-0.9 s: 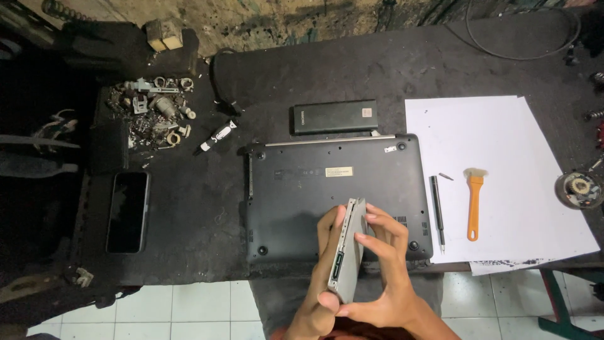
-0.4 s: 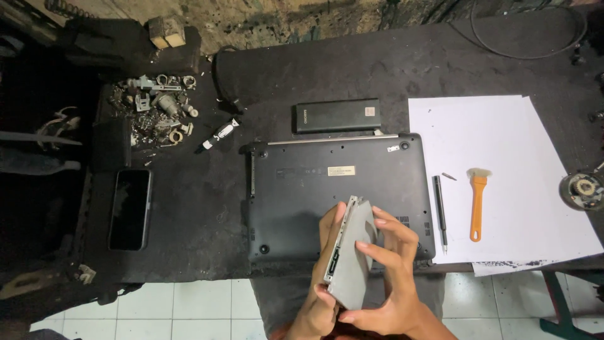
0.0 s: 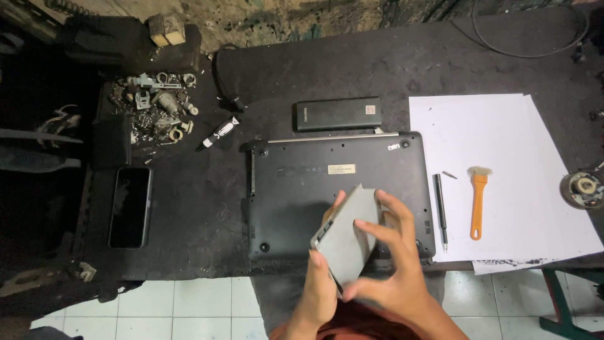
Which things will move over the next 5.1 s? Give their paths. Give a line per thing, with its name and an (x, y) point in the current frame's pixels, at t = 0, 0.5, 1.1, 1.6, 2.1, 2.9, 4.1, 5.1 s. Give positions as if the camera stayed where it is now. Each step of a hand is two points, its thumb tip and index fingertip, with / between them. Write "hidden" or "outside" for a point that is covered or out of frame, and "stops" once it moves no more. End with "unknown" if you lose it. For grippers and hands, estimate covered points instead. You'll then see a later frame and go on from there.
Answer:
silver laptop optical drive with metal cover: (346, 240) (359, 225) (361, 229) (362, 229) (367, 227) (361, 230) (360, 251) (335, 248)
left hand: (314, 251)/(343, 195) (302, 207)/(345, 179) (313, 204)/(354, 178) (313, 205)/(354, 179) (312, 206)/(353, 180) (312, 206)/(352, 181) (334, 256)/(350, 236) (317, 245)/(318, 238)
right hand: (340, 297)/(358, 225) (394, 206)/(394, 184) (386, 208)/(384, 187) (388, 206)/(386, 188) (396, 205)/(395, 186) (385, 210)/(387, 193) (391, 244)/(403, 221) (388, 253)/(381, 250)

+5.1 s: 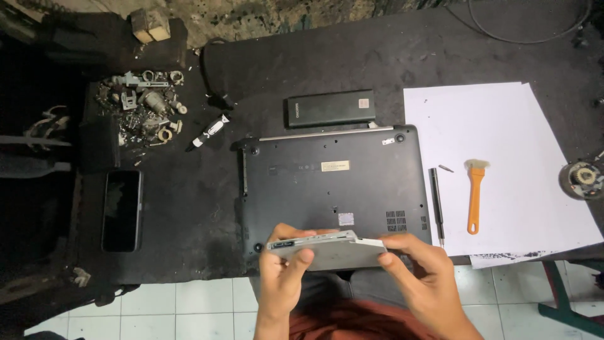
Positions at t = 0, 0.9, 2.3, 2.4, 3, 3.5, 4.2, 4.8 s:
silver laptop optical drive with metal cover: (327, 251) (324, 252) (337, 202) (321, 191) (352, 198) (353, 190) (352, 184) (325, 179)
left hand: (309, 250)/(310, 241) (314, 259)/(302, 253) (313, 206)/(316, 194) (307, 207)/(296, 182) (333, 205)/(326, 185) (344, 200)/(330, 184) (348, 201)/(325, 189) (324, 198)/(305, 180)
right hand: (383, 254)/(376, 251) (382, 243)/(367, 242) (377, 211)/(365, 197) (367, 214)/(373, 212) (382, 229)/(359, 202) (370, 216)/(367, 179) (373, 207)/(367, 181) (362, 215)/(363, 209)

